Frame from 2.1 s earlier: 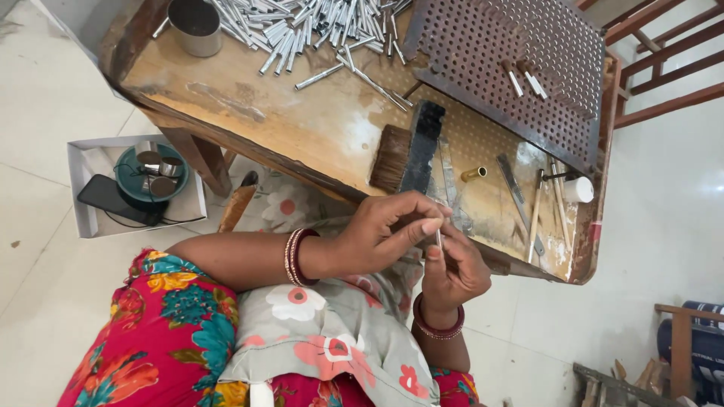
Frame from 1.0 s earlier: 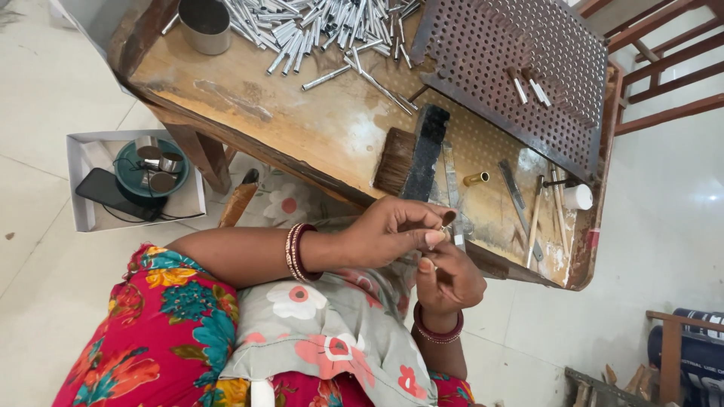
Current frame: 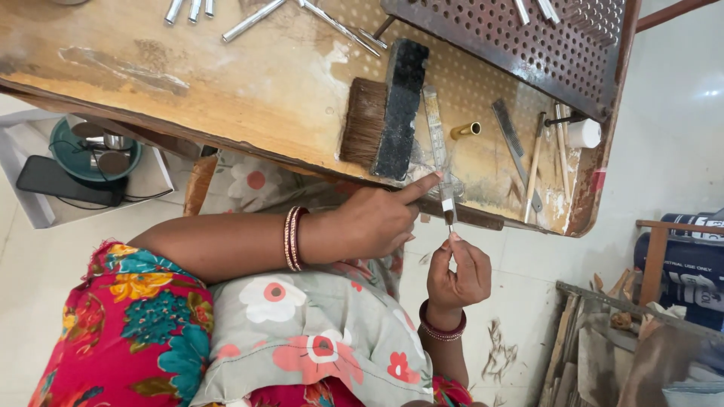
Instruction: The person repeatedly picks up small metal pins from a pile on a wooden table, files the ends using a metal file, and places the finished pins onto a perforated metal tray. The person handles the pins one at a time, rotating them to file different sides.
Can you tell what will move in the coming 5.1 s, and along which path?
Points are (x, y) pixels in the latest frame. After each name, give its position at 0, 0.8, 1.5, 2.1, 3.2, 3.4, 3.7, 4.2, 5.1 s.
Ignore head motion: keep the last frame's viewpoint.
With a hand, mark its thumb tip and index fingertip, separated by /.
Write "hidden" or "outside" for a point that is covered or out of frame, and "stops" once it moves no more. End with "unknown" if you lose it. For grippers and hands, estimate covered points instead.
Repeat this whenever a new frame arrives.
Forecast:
silver metal tube with brown bristles: (451, 230) (496, 69) outside stops
small brass cylinder: (465, 131) (465, 131) (465, 131) (465, 131) (465, 131) (465, 131) (472, 129) (482, 127) (485, 135)
tuft of brown bristles: hidden hidden hidden (362, 138) (417, 184) (490, 141) (493, 123) hidden hidden
left hand: (406, 236)/(398, 224) (368, 106)/(374, 68) (366, 133)/(356, 58) (352, 149)/(350, 131) (399, 166)/(387, 172) (427, 118)/(416, 72) (479, 131)/(495, 94) (472, 142)/(503, 83) (371, 62)/(358, 52)
right hand: (454, 240)/(455, 234) (500, 79)/(498, 84) (387, 151)/(398, 141) (368, 137)/(374, 135) (437, 188)/(436, 177) (502, 139)/(496, 142) (496, 119)/(488, 122) (460, 149)/(503, 99) (466, 128)/(478, 126)

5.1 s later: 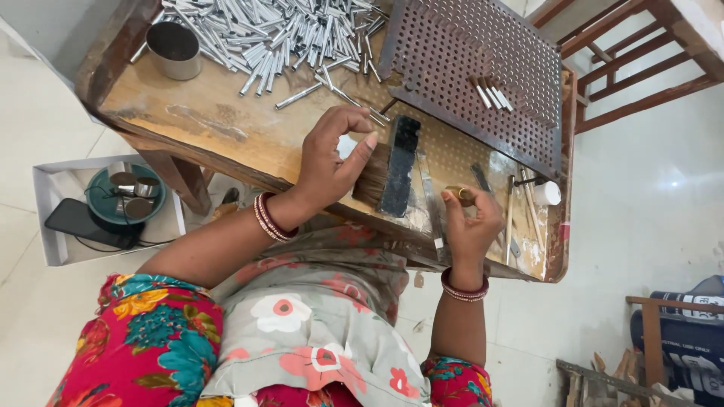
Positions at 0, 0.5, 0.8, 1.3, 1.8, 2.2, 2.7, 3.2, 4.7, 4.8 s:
small brass cylinder: (462, 196) (459, 189) (456, 190) (452, 191) (438, 197) stops
tuft of brown bristles: hidden hidden hidden (465, 186) (450, 224) (457, 227) (466, 230) (460, 225) (413, 238) (414, 237)
left hand: (373, 137)/(364, 130) (369, 143)/(361, 136) (369, 143)/(361, 135) (388, 159)/(380, 152) (436, 221)/(434, 214) (429, 229)/(420, 229) (314, 96)/(319, 87) (296, 69)/(289, 49) (392, 237)/(396, 227) (391, 238)/(396, 228)
right hand: (446, 190)/(455, 189) (443, 186)/(451, 188) (439, 191)/(450, 190) (464, 179)/(467, 181) (474, 234)/(463, 231) (434, 240)/(436, 224) (476, 239)/(475, 234) (469, 228)/(470, 225) (427, 241)/(426, 232) (424, 240)/(424, 234)

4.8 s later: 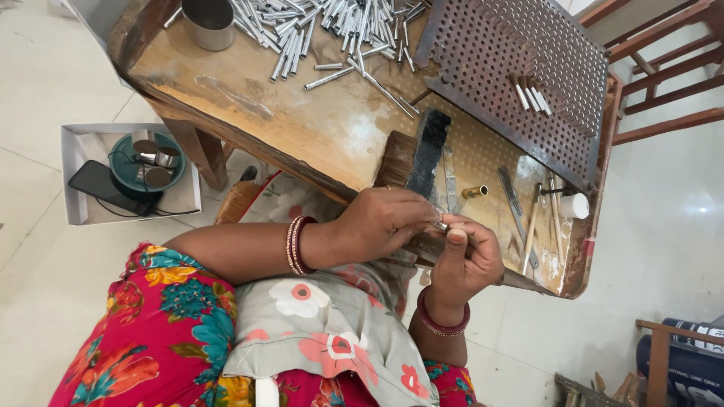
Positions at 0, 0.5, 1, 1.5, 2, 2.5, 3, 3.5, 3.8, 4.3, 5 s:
silver metal tube: (439, 226) (435, 225) (437, 226) (438, 227) (434, 200) (415, 152) (419, 171) (429, 203) (436, 235) (428, 238) (440, 239)
thin wooden rod with metal tip: (531, 231) (531, 231) (531, 231) (531, 231) (531, 231) (517, 208) (436, 210) (489, 211) stops
left hand: (426, 227)/(432, 217) (427, 227)/(431, 218) (429, 230)/(431, 220) (420, 229)/(431, 220) (429, 209)/(434, 203) (413, 161)/(415, 163) (415, 174)/(416, 177) (426, 208)/(431, 203) (433, 235)/(438, 219) (427, 215)/(421, 217) (435, 247)/(431, 247)
right hand: (458, 232)/(458, 226) (429, 256)/(452, 222) (430, 269)/(457, 213) (443, 227)/(449, 220) (447, 217)/(453, 208) (517, 225)/(516, 231) (444, 231)/(455, 227) (464, 222)/(476, 212) (430, 240)/(436, 228) (424, 250)/(434, 240) (431, 262)/(445, 253)

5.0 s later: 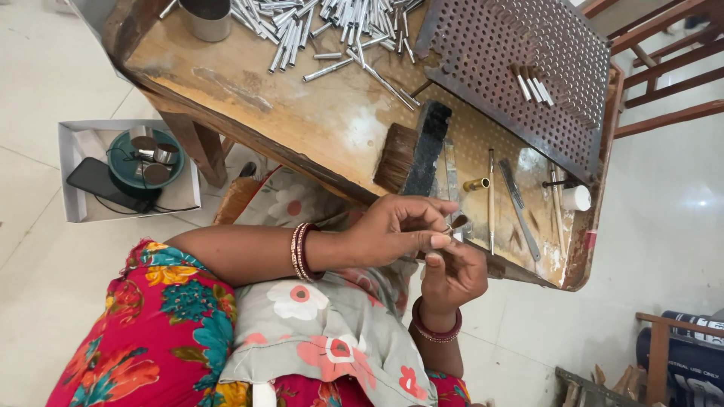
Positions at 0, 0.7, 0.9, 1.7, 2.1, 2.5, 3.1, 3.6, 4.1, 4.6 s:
silver metal tube: (446, 234) (461, 268) (462, 268) (501, 145) (528, 101) stops
tuft of brown bristles: (459, 222) (461, 255) (462, 255) (495, 128) (521, 81) stops
tuft of brown bristles: hidden hidden hidden hidden hidden hidden (399, 169) (444, 175) (446, 196) (496, 191)
left hand: (440, 242)/(436, 242) (418, 278)/(428, 257) (422, 278)/(418, 260) (420, 158)/(423, 128) (407, 199)/(427, 126) (398, 167)/(390, 113) (388, 181)/(392, 159) (391, 183)/(393, 169) (440, 198)/(429, 195) (452, 173)/(446, 134)
right hand: (436, 257)/(450, 248) (466, 279)/(466, 271) (468, 281)/(468, 272) (508, 155)/(507, 151) (435, 191)/(447, 181) (411, 191)/(421, 186) (400, 171)/(407, 168) (446, 178)/(451, 179) (440, 200)/(452, 196) (506, 191)/(501, 194)

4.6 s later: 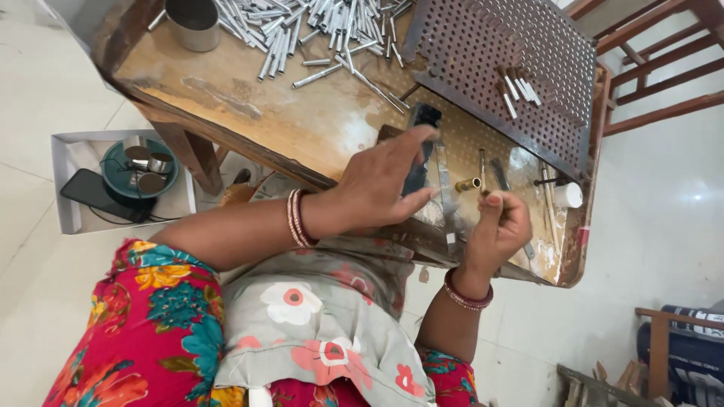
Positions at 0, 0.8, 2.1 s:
small brass cylinder: (468, 184) (490, 182) (479, 188)
tuft of brown bristles: (485, 194) (494, 182) hidden
left hand: (440, 179)/(434, 141) (476, 194)/(511, 144) (439, 235)/(434, 224)
right hand: (495, 195)/(491, 197) (473, 187)/(494, 170) (462, 187)/(474, 179)

